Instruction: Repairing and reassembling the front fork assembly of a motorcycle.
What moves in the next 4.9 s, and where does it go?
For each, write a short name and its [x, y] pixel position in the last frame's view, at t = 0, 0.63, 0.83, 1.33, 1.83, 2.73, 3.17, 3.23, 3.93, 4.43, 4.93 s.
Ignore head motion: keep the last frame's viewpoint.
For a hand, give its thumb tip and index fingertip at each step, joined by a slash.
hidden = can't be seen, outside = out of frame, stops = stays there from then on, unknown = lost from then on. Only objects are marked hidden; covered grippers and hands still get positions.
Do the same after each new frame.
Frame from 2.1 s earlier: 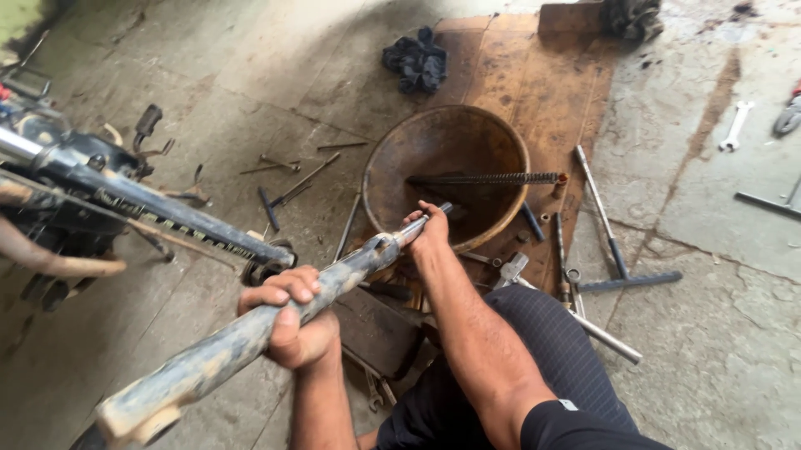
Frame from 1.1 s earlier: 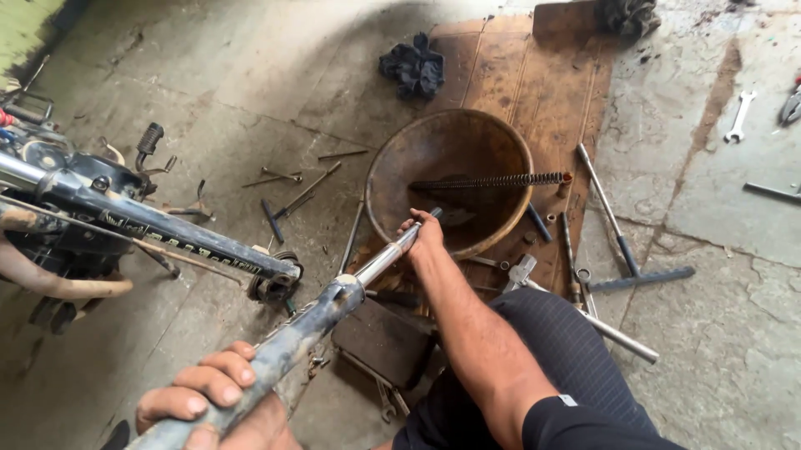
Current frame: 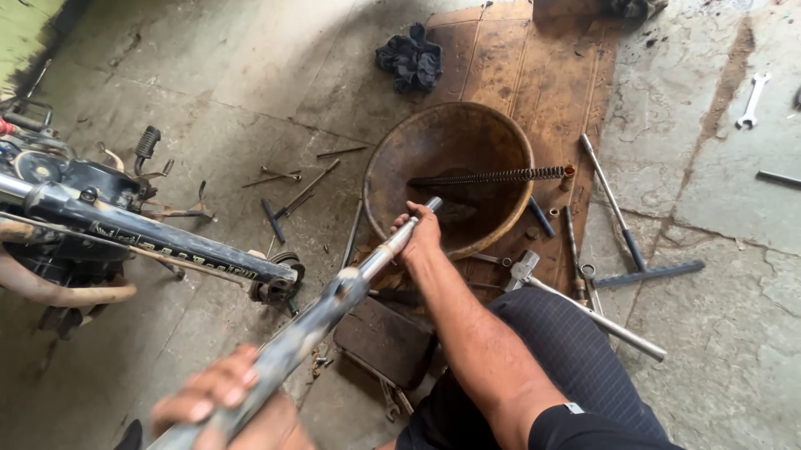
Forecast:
motorcycle fork leg with dusty black slider and chrome tube: [315, 321] [311, 318] [308, 305] [331, 287] [338, 295] [267, 280] [261, 216] [268, 203] [370, 138] [330, 132] [241, 183]
left hand: [214, 413]/[212, 411] [162, 427]/[181, 426] [191, 410]/[191, 395] [279, 322]/[265, 310] [257, 373]/[256, 355] unknown
right hand: [411, 202]/[412, 212] [416, 198]/[416, 213] [417, 199]/[417, 213] [420, 199]/[420, 213] [415, 200]/[414, 209] [431, 185]/[425, 171] [407, 200]/[403, 168] [405, 202]/[400, 170] [395, 198]/[398, 191] [398, 184]/[405, 174] [389, 197]/[400, 188]

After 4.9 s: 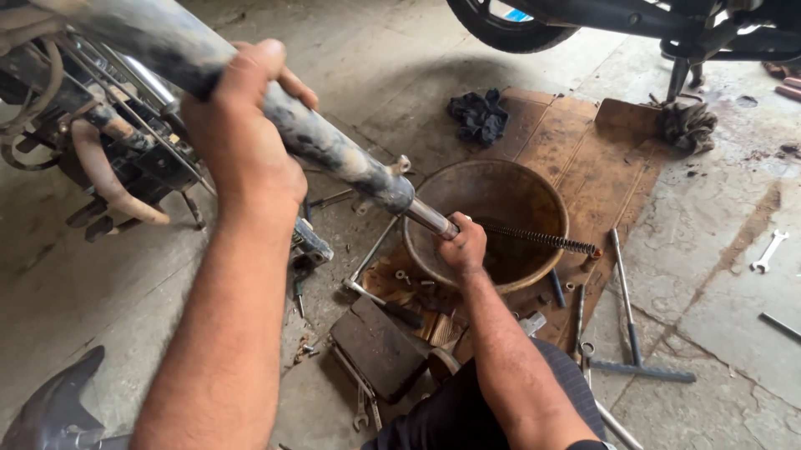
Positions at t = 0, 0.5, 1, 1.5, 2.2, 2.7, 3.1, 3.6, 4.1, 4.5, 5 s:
motorcycle fork leg with dusty black slider and chrome tube: [350, 165] [431, 125] [534, 104] [564, 86] [576, 88] [598, 83] [593, 92] [565, 88] stops
left hand: [260, 53]/[255, 59] [382, 193]/[317, 123] [345, 375]/[338, 371] [413, 408]/[402, 390] [428, 413]/[418, 394] stops
right hand: [434, 229]/[447, 225] [439, 227]/[448, 227] [476, 210]/[482, 215] [482, 207]/[486, 211] [489, 206]/[493, 212] [492, 203]/[493, 210] [494, 203]/[497, 208] [489, 206]/[494, 210] stops

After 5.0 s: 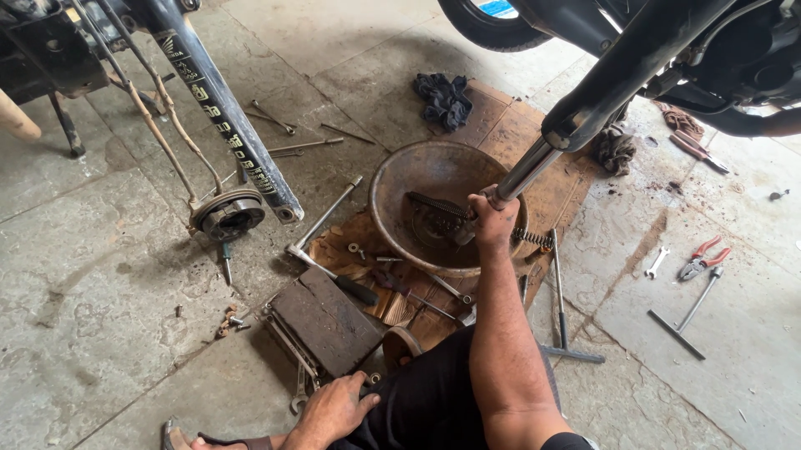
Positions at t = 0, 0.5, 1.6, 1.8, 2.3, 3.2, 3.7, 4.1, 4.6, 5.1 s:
motorcycle fork leg with dusty black slider and chrome tube: [591, 105] [581, 101] [592, 107] [591, 110] [597, 113] [604, 113] [597, 112] [610, 114] [604, 110] [604, 110]
left hand: [376, 399]/[358, 385] [377, 398]/[359, 386] [374, 400]/[356, 387] [374, 401]/[356, 386] [348, 352]/[337, 338] [352, 368]/[334, 348] stops

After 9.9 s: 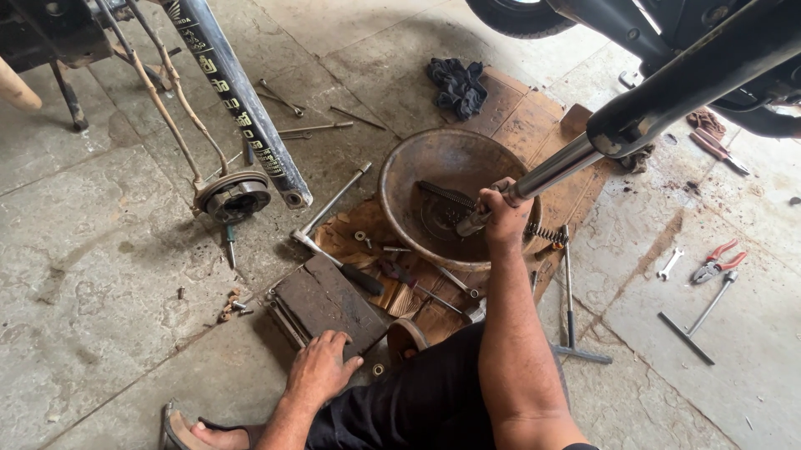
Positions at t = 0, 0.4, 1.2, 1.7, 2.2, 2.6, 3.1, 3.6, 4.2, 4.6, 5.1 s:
motorcycle fork leg with dusty black slider and chrome tube: [641, 112] [630, 110] [639, 111] [635, 109] [626, 109] [631, 109] [638, 113] [624, 107] [618, 109] [613, 107] [604, 109]

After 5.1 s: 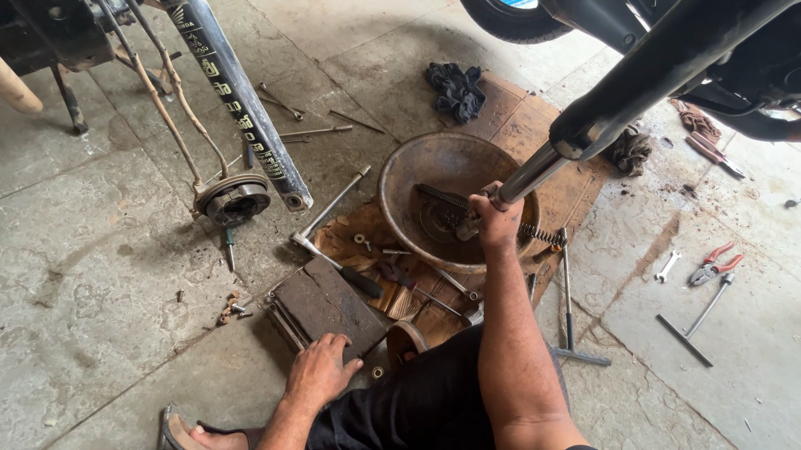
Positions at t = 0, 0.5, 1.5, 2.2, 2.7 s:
motorcycle fork leg with dusty black slider and chrome tube: [601, 112] [599, 111] [612, 116] [582, 112] [527, 101]
left hand: [359, 363]/[342, 341] [360, 364]/[343, 342] [360, 364]/[343, 342] [361, 364]/[345, 342] [423, 257]/[400, 210]
right hand: [474, 198]/[482, 202] [473, 198]/[482, 204] [476, 199]/[484, 204] [472, 199]/[478, 204] [455, 199]/[462, 202]

